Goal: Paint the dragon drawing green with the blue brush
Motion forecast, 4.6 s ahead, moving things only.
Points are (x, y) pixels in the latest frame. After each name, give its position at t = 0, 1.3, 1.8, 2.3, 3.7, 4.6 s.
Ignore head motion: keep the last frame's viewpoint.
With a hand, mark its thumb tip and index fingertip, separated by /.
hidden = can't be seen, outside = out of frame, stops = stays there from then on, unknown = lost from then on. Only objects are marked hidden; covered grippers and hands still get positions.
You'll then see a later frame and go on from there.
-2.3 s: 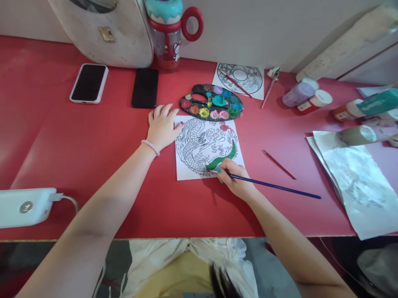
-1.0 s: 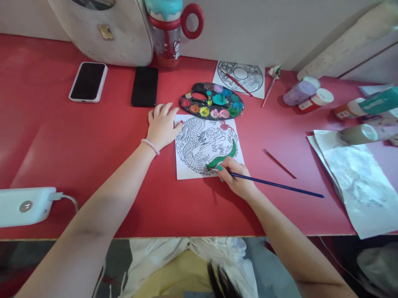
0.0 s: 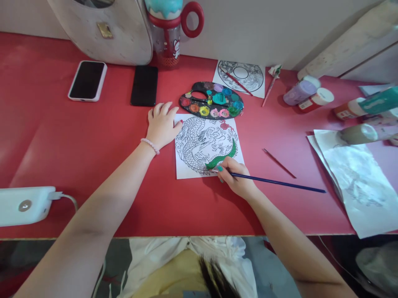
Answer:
long blue paintbrush: (267, 180) (268, 187) (265, 188) (267, 189) (266, 192) (264, 195)
right hand: (217, 167)/(225, 175) (219, 172)/(223, 173) (220, 173)/(225, 174) stops

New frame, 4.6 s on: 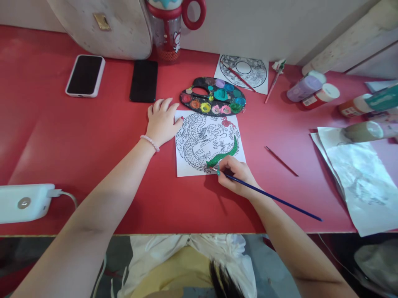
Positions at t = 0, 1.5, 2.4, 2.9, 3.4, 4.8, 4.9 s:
long blue paintbrush: (266, 194) (269, 179) stops
right hand: (221, 173)/(223, 173) (216, 164)/(224, 174) (218, 164)/(226, 174) (219, 166)/(226, 173) stops

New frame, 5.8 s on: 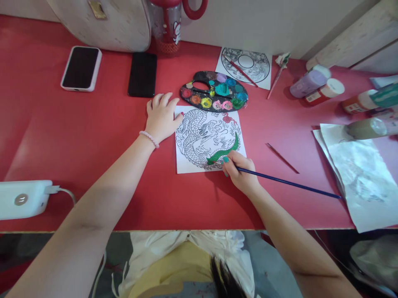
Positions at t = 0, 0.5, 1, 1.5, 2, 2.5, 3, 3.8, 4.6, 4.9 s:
long blue paintbrush: (277, 179) (278, 178) (273, 181) (274, 181) (270, 181) (273, 182) (265, 196) stops
right hand: (222, 158)/(230, 169) (222, 158)/(233, 169) (220, 163)/(229, 172) (222, 162)/(230, 171) (219, 164)/(228, 173) (221, 163)/(226, 172) (222, 172)/(223, 173) stops

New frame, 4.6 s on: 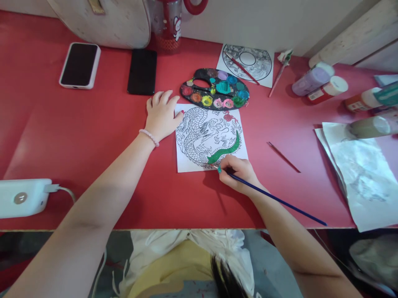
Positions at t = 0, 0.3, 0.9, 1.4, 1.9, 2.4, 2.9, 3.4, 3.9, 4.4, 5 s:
long blue paintbrush: (268, 194) (268, 194) (267, 194) (267, 189) (266, 187) (265, 188) (267, 187) (265, 187) (266, 187) (267, 187) (269, 185)
right hand: (222, 171)/(224, 174) (222, 172)/(225, 174) (222, 171)/(225, 173) (221, 166)/(225, 170) (217, 163)/(225, 170) stops

